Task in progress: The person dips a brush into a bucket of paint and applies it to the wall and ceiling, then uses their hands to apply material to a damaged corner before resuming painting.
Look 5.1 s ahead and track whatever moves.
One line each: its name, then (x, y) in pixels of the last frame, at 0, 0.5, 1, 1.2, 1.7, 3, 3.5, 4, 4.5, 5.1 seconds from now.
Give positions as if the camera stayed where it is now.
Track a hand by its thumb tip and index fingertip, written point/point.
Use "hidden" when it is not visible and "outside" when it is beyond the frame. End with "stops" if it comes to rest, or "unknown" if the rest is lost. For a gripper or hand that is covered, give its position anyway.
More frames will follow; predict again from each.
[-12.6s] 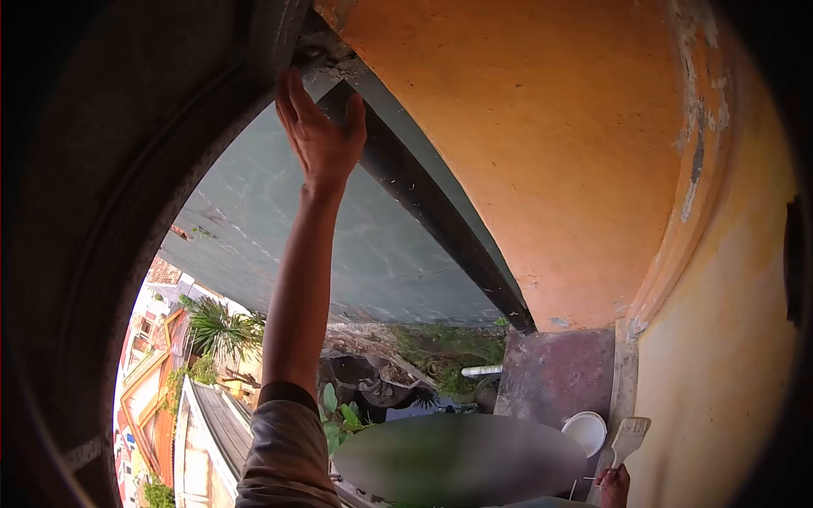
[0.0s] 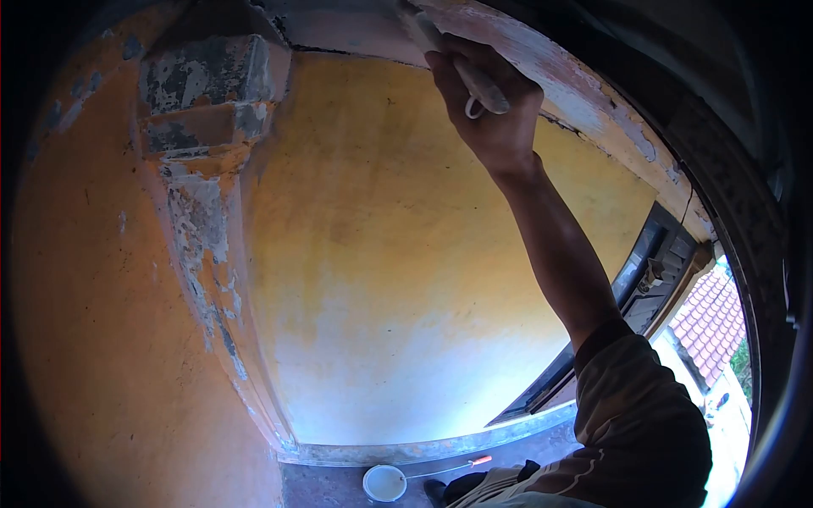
wide paintbrush with pale handle: hidden hidden (405, 34) (529, 69) hidden (139, 71) (126, 88) (155, 29) (195, 33) hidden

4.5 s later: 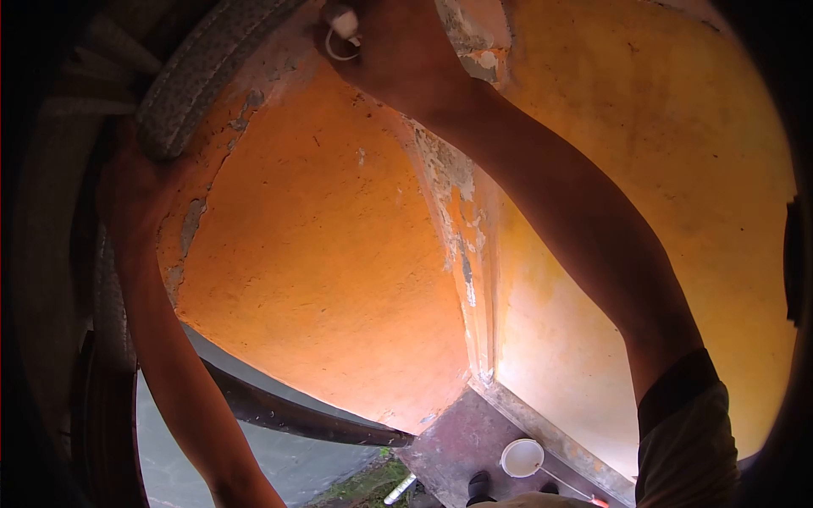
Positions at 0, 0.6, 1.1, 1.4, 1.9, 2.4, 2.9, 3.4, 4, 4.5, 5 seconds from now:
wide paintbrush with pale handle: (340, 18) hidden hidden hidden hidden hidden hidden (340, 70) (398, 156) (361, 117) (422, 143)
right hand: (333, 49)/(331, 30) outside unknown

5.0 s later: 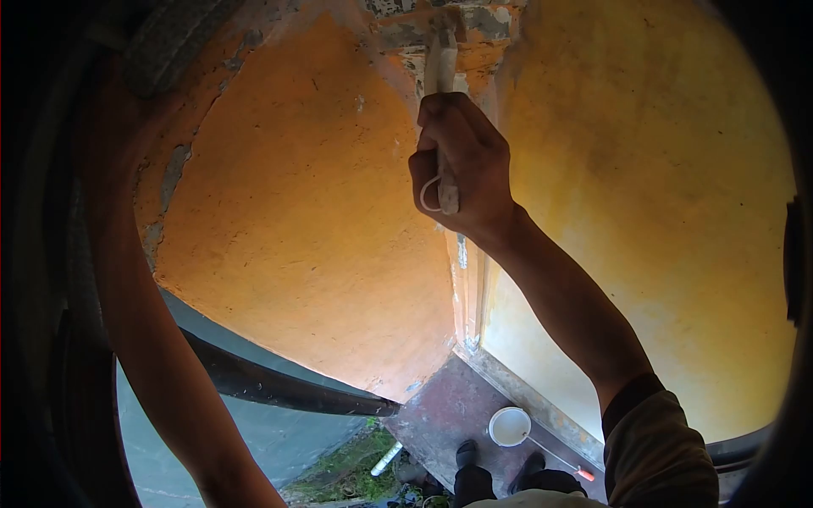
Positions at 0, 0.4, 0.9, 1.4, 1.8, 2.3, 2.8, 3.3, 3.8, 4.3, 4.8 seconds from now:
wide paintbrush with pale handle: (442, 79) (462, 60) (503, 71) (469, 97) (407, 82) (485, 82) (520, 107) (527, 74) (504, 98) (556, 88) (560, 63)
left hand: (166, 95)/(126, 53) (164, 96)/(123, 51) (166, 94)/(128, 50) (167, 96)/(123, 56) (162, 93)/(121, 61) (333, 109)/(328, 66) outside outside outside unknown
right hand: (411, 138)/(417, 135) (478, 111)/(469, 106) (521, 131)/(517, 128) (467, 176)/(465, 174) (433, 138)/(423, 137) (480, 149)/(480, 146) (511, 167)/(517, 164) (513, 141)/(528, 129) (517, 166)/(531, 157) (552, 144)/(570, 139) (548, 126)/(564, 116)

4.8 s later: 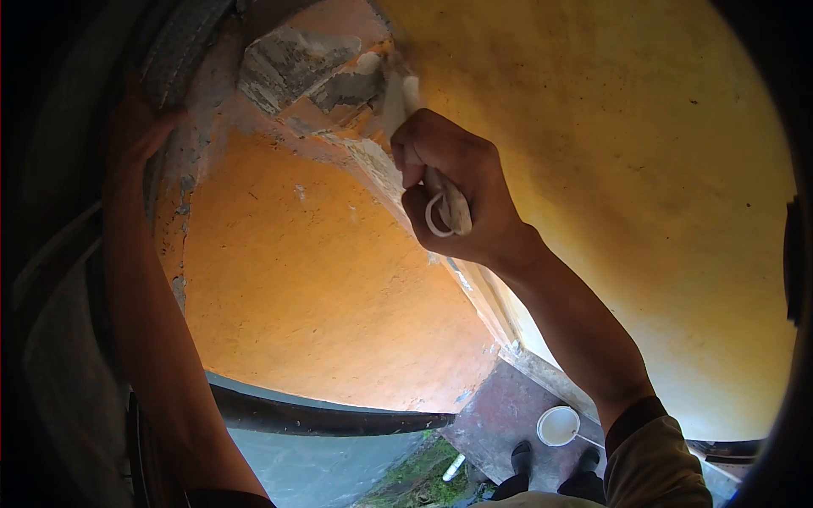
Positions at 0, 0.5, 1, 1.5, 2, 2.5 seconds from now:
wide paintbrush with pale handle: (406, 117) (375, 123) (419, 147) (390, 186) (415, 186) (431, 149)
right hand: (421, 199)/(417, 194) (384, 215)/(382, 207) (455, 205)/(463, 198) (418, 251)/(439, 227) (428, 257)/(448, 249) (428, 220)/(433, 219)

